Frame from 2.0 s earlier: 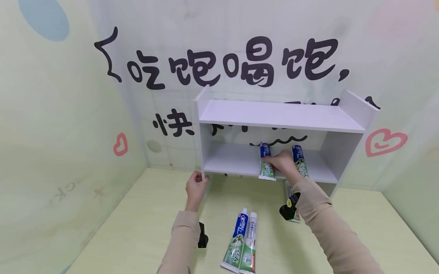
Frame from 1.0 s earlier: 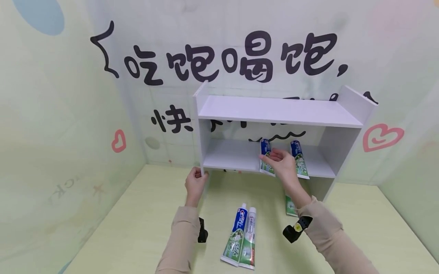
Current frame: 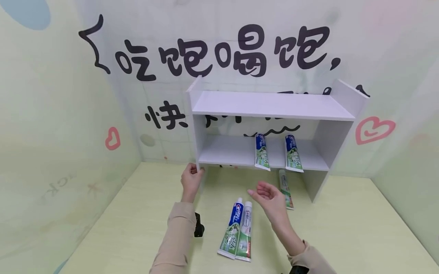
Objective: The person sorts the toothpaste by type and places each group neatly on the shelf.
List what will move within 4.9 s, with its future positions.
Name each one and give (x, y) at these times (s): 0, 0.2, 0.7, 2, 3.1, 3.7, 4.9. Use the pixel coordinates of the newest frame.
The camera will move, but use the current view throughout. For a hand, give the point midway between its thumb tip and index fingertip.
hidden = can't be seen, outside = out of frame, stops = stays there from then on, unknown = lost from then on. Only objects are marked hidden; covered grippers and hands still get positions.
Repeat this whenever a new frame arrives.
white and green toothpaste tube: (246, 232) (246, 232) (246, 232) (245, 229) (248, 227) (252, 211) (256, 195)
right hand: (247, 186) (245, 194) (244, 209) (238, 226) (240, 223) (245, 207) (250, 190)

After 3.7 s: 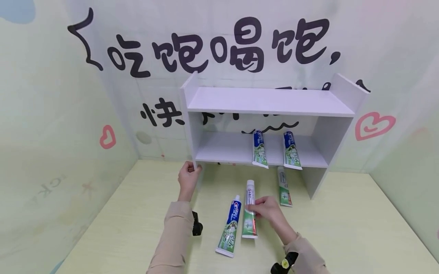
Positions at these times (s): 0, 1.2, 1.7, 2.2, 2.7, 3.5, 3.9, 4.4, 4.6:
white and green toothpaste tube: (250, 210) (254, 193) (254, 189) stops
right hand: (243, 206) (248, 188) (246, 185) (247, 183) (247, 184) (247, 185) (248, 183) (245, 187) (243, 189)

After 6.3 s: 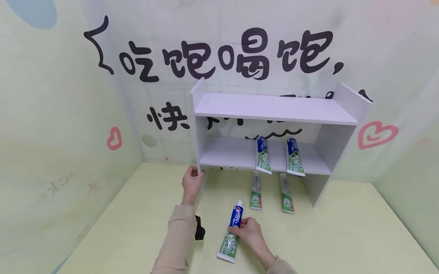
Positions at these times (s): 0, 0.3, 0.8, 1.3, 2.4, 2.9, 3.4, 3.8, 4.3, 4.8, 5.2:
blue and green Crest toothpaste tube: (233, 232) (232, 233) (233, 232) (233, 232) (234, 230) (232, 222) (232, 207) (234, 187) (232, 171) (232, 162) (231, 157)
right hand: (227, 225) (227, 226) (228, 227) (227, 227) (229, 225) (226, 215) (228, 199) (230, 180) (228, 165) (228, 157) (228, 152)

